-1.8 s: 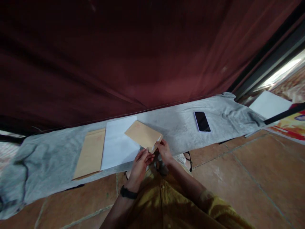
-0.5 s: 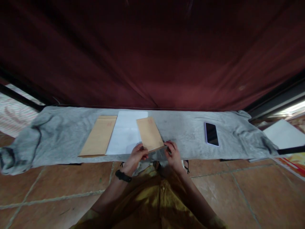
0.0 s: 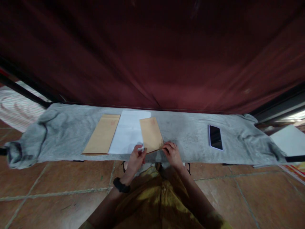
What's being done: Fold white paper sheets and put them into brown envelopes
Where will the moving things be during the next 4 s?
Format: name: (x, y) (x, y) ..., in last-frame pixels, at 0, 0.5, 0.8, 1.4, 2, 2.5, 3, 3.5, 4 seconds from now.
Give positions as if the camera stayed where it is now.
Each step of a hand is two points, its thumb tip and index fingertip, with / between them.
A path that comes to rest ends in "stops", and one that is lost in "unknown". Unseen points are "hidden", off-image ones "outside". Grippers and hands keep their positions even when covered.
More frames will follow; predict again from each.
left hand: (147, 151)/(145, 148) (149, 152)/(150, 152) (148, 151)/(150, 152) (155, 161)/(159, 152) (156, 164)/(158, 152) (154, 165)/(157, 152) (153, 167)/(153, 153) (152, 164)/(152, 152) (151, 165)/(151, 153)
right hand: (163, 149)/(162, 149) (163, 148)/(162, 148) (163, 148)/(162, 148) (163, 147)/(162, 147) (159, 154)/(156, 147) (155, 159)/(154, 149) (161, 157)/(160, 147) (160, 157)/(159, 147) (158, 158)/(157, 149)

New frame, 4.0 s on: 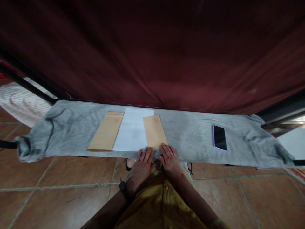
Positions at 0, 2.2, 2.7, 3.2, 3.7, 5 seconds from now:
brown paper envelope: (154, 132) (164, 132) stops
left hand: (154, 163)/(154, 151) (160, 146)/(158, 145) (155, 147)/(155, 142) (164, 160)/(164, 149) (162, 163)/(163, 150) (160, 164)/(162, 149)

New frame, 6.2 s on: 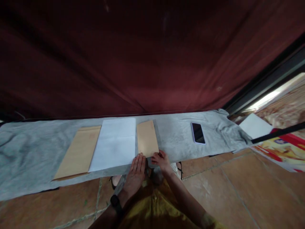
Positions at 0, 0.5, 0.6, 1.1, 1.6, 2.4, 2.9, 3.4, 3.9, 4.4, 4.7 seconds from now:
brown paper envelope: (147, 138) (169, 129) (173, 127) (180, 130) stops
left hand: (142, 170)/(146, 157) (145, 169)/(146, 156) (145, 169)/(147, 157) (144, 170)/(148, 158) (143, 171)/(147, 158) (140, 168)/(140, 156) (127, 165)/(120, 154) (125, 164)/(122, 155) (125, 164)/(121, 155) (116, 167)/(122, 155) (128, 167)/(128, 155)

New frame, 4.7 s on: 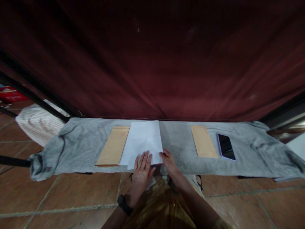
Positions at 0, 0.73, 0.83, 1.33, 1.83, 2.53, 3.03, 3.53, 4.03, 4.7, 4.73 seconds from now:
white paper sheet: (145, 142) (174, 154) (175, 155) (179, 156) (178, 158) (181, 151) (179, 139) (178, 150) stops
left hand: (151, 167)/(152, 156) (159, 161)/(156, 153) (159, 161)/(156, 153) (161, 159)/(158, 155) (163, 155)/(160, 153) (164, 148)/(160, 150) (161, 152)/(163, 151) (164, 158)/(163, 155) (163, 155)/(161, 144) (175, 159)/(177, 148) (175, 159)/(177, 148)
right hand: (158, 153)/(158, 152) (193, 167)/(191, 164) (193, 166)/(192, 163) (198, 165)/(196, 162) (201, 168)/(197, 163) (203, 147)/(201, 147) (196, 152)/(194, 148) (193, 155)/(193, 159) (194, 155)/(195, 155) (176, 152)/(174, 145) (176, 152)/(173, 145)

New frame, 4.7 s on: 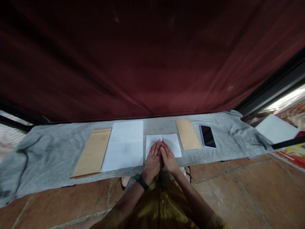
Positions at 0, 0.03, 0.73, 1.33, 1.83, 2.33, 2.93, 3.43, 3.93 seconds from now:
left hand: (161, 157)/(163, 145) (162, 157)/(163, 145) (158, 155)/(156, 145) (160, 154)/(161, 143) (163, 153)/(164, 144) (160, 150)/(159, 141) (154, 156)/(152, 147) (152, 161)/(156, 150) (154, 164)/(154, 154)
right hand: (162, 150)/(159, 143) (161, 149)/(159, 142) (166, 151)/(166, 143) (172, 153)/(172, 144) (167, 152)/(165, 144) (165, 148)/(164, 140) (173, 152)/(172, 143) (177, 157)/(173, 149) (171, 165)/(169, 155)

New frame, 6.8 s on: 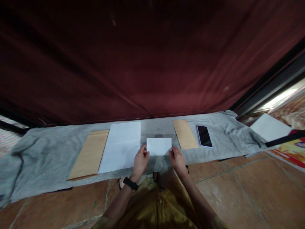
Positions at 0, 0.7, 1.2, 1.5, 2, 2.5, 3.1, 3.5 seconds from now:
left hand: (148, 152)/(147, 146) (148, 151)/(148, 144) (161, 159)/(163, 151) (164, 164)/(165, 152) (159, 164)/(161, 152) (158, 166)/(153, 153) (164, 157)/(165, 148) (163, 151)/(162, 142)
right hand: (170, 152)/(170, 149) (170, 152)/(169, 147) (170, 152)/(168, 147) (168, 153)/(166, 148) (158, 161)/(158, 151) (163, 164)/(164, 152) stops

